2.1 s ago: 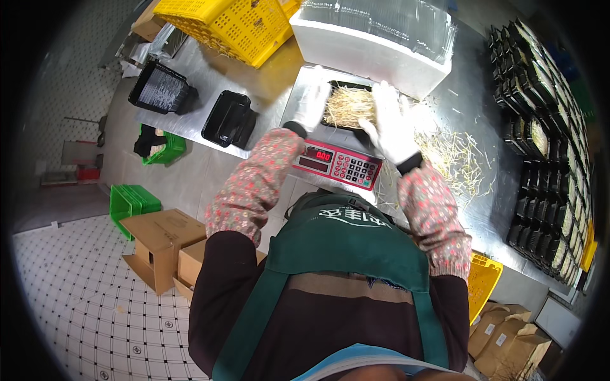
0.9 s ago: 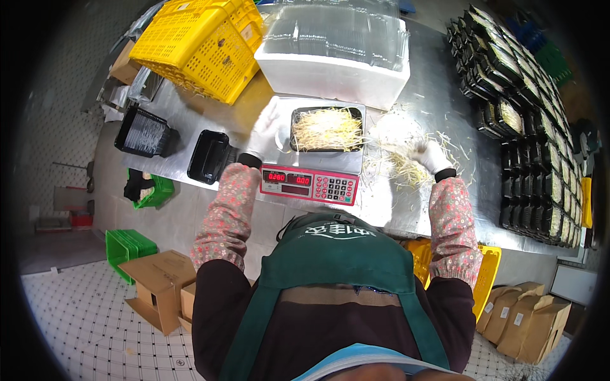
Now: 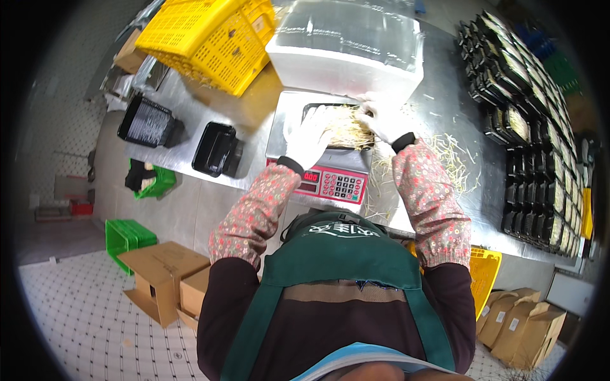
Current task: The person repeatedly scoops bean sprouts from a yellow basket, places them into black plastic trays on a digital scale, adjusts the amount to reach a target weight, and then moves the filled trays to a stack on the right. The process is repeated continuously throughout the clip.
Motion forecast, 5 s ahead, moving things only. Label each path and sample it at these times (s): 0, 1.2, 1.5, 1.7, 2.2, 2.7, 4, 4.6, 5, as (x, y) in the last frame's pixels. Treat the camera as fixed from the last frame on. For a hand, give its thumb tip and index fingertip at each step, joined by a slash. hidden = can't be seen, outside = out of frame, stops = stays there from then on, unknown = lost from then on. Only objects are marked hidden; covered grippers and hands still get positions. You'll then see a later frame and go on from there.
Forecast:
clear plastic lid: hidden hidden hidden hidden hidden hidden (438, 37) (428, 38) (346, 110)
left hand: (330, 134)/(329, 112) (323, 139)/(317, 105) (309, 140)/(307, 90) (321, 142)/(319, 92) (323, 138)/(316, 106) (335, 131)/(331, 107) (280, 128)/(283, 114) (318, 124)/(319, 116) (269, 83)/(295, 78)
right hand: (360, 117)/(364, 114) (423, 149)/(425, 144) (362, 139)/(362, 140) (336, 141)/(339, 137) (358, 119)/(366, 99) (328, 120)/(335, 111) (443, 36)/(448, 41) (434, 57)/(437, 47) (381, 108)/(374, 95)

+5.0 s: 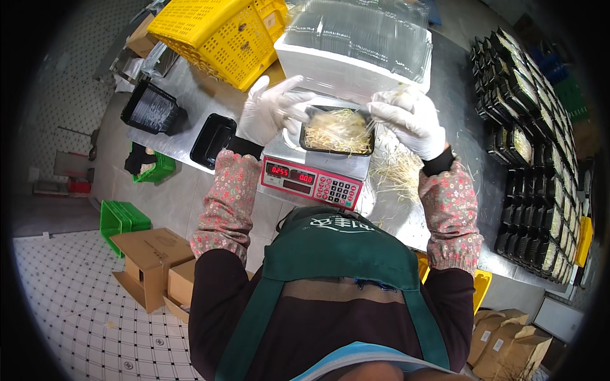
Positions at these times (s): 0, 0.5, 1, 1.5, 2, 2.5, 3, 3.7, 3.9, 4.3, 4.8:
clear plastic lid: (345, 114) (329, 97) (333, 109) (333, 105) (339, 126) (338, 138) (338, 138) (287, 105) (257, 104) (331, 133) (335, 139)
left hand: (270, 81)/(298, 78) (317, 112)/(317, 104) (266, 139)/(270, 135) (284, 120)/(271, 88) (311, 105)/(311, 100) (307, 121)/(310, 116) (307, 120)/(309, 113) (256, 105)/(260, 100) (229, 111)/(233, 106) (276, 117)/(277, 111) (302, 116)/(302, 111)
right hand: (381, 116)/(374, 101) (330, 145)/(326, 113) (350, 108)/(352, 81) (372, 107)/(396, 63) (365, 116)/(367, 107) (360, 118)/(358, 119) (364, 115)/(363, 117) (345, 115)/(347, 112) (356, 109)/(357, 107) (396, 128)/(392, 115) (361, 116)/(362, 114)

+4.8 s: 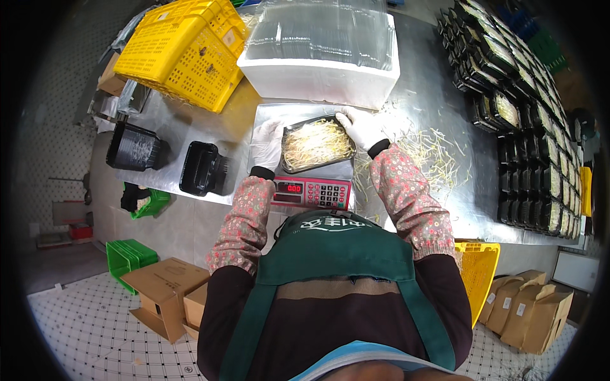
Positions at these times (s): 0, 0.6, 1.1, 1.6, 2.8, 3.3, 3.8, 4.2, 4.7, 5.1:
black plastic tray of bean sprouts: (317, 144) (317, 143) (317, 139) (341, 132) (518, 110) stops
clear plastic lid: (317, 144) (316, 143) (317, 139) (343, 132) (518, 109) stops
black plastic tray: (199, 169) (199, 169) (199, 169) (199, 169) (199, 169) (199, 169) (199, 169) (201, 165) (198, 155) (280, 125)
small bunch of bean sprouts: hidden hidden hidden hidden (425, 157) (425, 157) (402, 159) (389, 166) (400, 171) (400, 171)
left hand: (281, 127)/(281, 122) (284, 127)/(285, 127) (287, 163)/(286, 163) (335, 140)/(334, 129) (398, 177)/(402, 154) (278, 145)/(266, 133) (378, 168)/(380, 152) (235, 166)/(213, 162) (205, 170)/(203, 165) (264, 152)/(264, 146)
right hand: (340, 116)/(340, 114) (339, 115)/(338, 119) (354, 149)/(357, 148) (374, 151)/(374, 158) (499, 142)/(496, 145) (433, 130)/(446, 125) (362, 181)/(359, 167) (389, 153)/(393, 135) (371, 183)/(379, 166) (376, 204)/(402, 188)

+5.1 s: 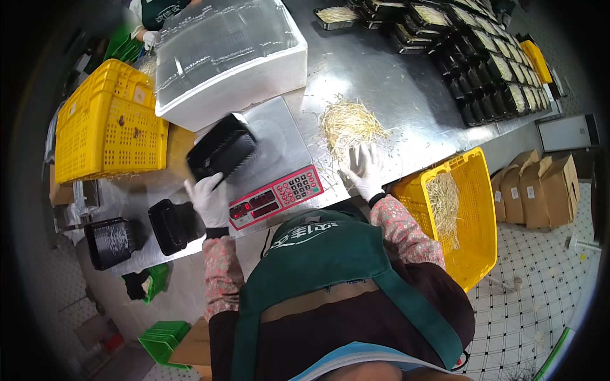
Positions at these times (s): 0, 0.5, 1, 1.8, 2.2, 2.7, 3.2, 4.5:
black plastic tray: (221, 150) (250, 139) (250, 139) (250, 139) (244, 143) (265, 129) (265, 142) (239, 149)
small bunch of bean sprouts: (349, 129) (342, 122) (352, 121) (344, 129) (366, 100) (379, 81) (261, 154) (261, 154)
left hand: (220, 183)/(217, 178) (345, 185)/(337, 134) (333, 136)/(329, 130) (300, 159)/(281, 135) (244, 184)/(221, 166) (257, 162)/(247, 160) (254, 177)/(243, 177) (342, 168)/(339, 139)
right hand: (346, 173)/(362, 145) (353, 146)/(350, 106) (367, 124)/(362, 119) (353, 136)/(348, 124) (370, 109)/(366, 97) (380, 95)/(379, 78) (295, 140)/(272, 125) (388, 150)/(391, 137)

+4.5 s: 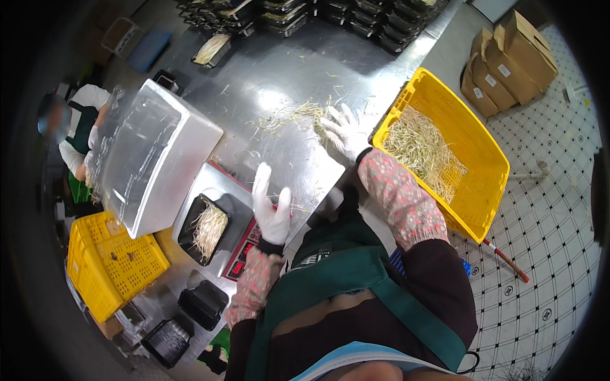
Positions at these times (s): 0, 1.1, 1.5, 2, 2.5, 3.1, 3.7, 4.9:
large bunch of bean sprouts: (419, 150) (400, 150) (391, 152) (408, 164) (421, 159) (419, 150) (419, 143) (432, 104)
left hand: (287, 191)/(266, 169) (357, 166)/(355, 160) (356, 149)/(347, 164) (363, 152)/(351, 170) (381, 146)/(388, 151) (367, 136)/(362, 147) (385, 136)/(385, 138) (309, 189)/(313, 180)
right hand: (330, 134)/(324, 121) (420, 133)/(430, 131) (416, 146)/(421, 149) (432, 153)/(444, 157) (442, 158)/(444, 154) (440, 176)/(440, 167) (397, 156)/(410, 129) (443, 118)/(440, 92)

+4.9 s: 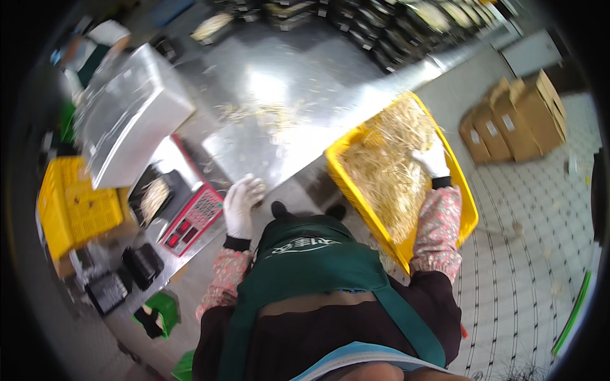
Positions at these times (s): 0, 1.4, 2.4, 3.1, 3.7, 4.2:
large bunch of bean sprouts: (400, 133) (243, 115) (237, 126) (259, 122) (244, 139) (242, 135)
left hand: (242, 185)/(251, 177) (247, 137)/(223, 115) (251, 153)/(239, 122) (242, 137)/(237, 132) (237, 174)/(229, 163) (151, 220)/(141, 227)
right hand: (409, 151)/(416, 124) (265, 116)/(241, 95) (258, 119)/(241, 98) (278, 91)/(273, 86) (254, 129)/(236, 94) (259, 139)/(230, 107)

